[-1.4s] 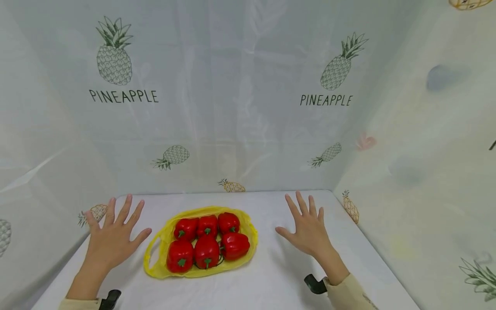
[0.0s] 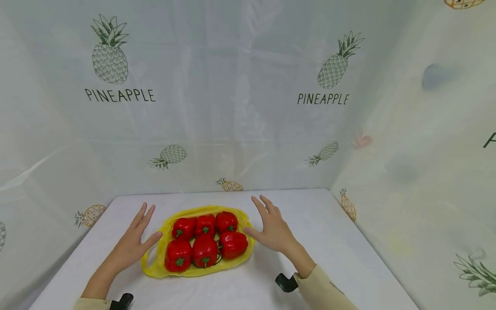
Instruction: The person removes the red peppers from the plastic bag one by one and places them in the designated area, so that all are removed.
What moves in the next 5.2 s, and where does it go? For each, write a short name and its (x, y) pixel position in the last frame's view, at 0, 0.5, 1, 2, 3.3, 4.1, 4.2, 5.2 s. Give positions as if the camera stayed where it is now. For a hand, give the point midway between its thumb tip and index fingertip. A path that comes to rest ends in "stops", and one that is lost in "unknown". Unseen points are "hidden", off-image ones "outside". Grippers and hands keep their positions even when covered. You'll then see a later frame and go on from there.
red bell pepper: (233, 245) (233, 245) (233, 245) (230, 243) (231, 245) (232, 247) (233, 247) (263, 215)
left hand: (156, 222) (161, 227) (164, 234) (166, 242) stops
right hand: (248, 215) (235, 222) (226, 232) (225, 242) (230, 244) (230, 247) (230, 247) (261, 216)

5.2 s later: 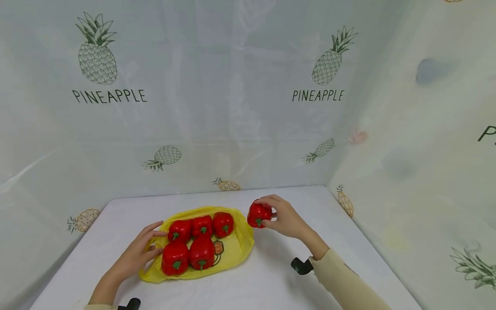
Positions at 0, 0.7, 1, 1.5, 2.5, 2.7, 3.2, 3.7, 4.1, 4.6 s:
red bell pepper: (260, 215) (270, 213) stops
right hand: (258, 216) (270, 212) (269, 214) (268, 213) (262, 206) (255, 206) (232, 217) (214, 229) (207, 238) (202, 245)

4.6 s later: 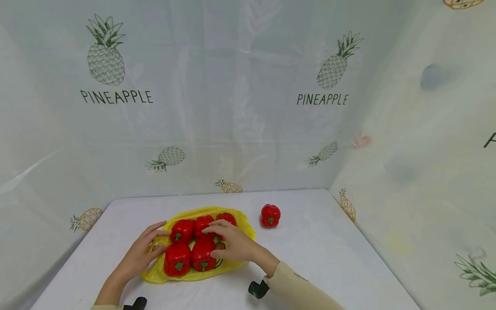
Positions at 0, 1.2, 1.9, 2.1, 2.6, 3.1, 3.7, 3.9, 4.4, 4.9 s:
red bell pepper: (204, 255) (205, 256) (206, 255) (209, 251) (241, 226) (280, 211) (299, 211) (299, 213) stops
right hand: (206, 247) (201, 260) (203, 258) (206, 253) (240, 228) (281, 213) (301, 211) (302, 213) stops

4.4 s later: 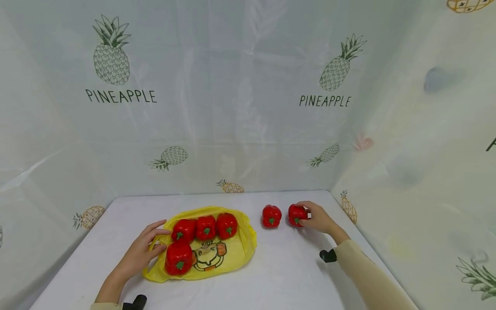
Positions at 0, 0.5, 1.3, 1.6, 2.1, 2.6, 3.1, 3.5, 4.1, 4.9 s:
right hand: (301, 216) (300, 216) (300, 216) (300, 211) (281, 202) (256, 204) (231, 212) (213, 223) (188, 244) (180, 260)

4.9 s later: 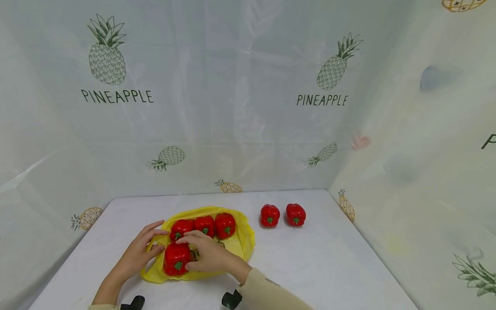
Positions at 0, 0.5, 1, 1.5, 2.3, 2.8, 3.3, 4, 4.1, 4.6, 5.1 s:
red bell pepper: (177, 259) (178, 259) (178, 260) (177, 260) (206, 242) (249, 219) (296, 206) (322, 211) (321, 211) (318, 214) (319, 216)
right hand: (179, 260) (176, 265) (174, 264) (175, 264) (205, 244) (249, 222) (300, 208) (327, 212) (327, 213) (322, 215) (324, 217)

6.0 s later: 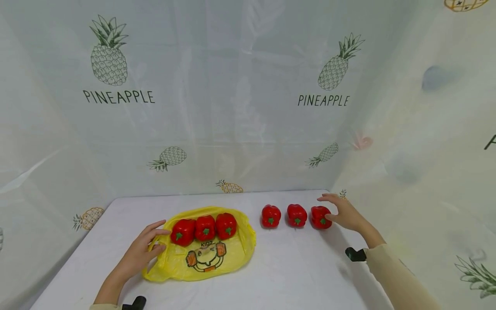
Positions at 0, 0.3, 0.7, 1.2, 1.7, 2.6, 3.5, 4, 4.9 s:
right hand: (325, 210) (314, 203) (291, 200) (264, 203) (237, 214) (224, 226) (224, 230) (226, 232) (224, 234)

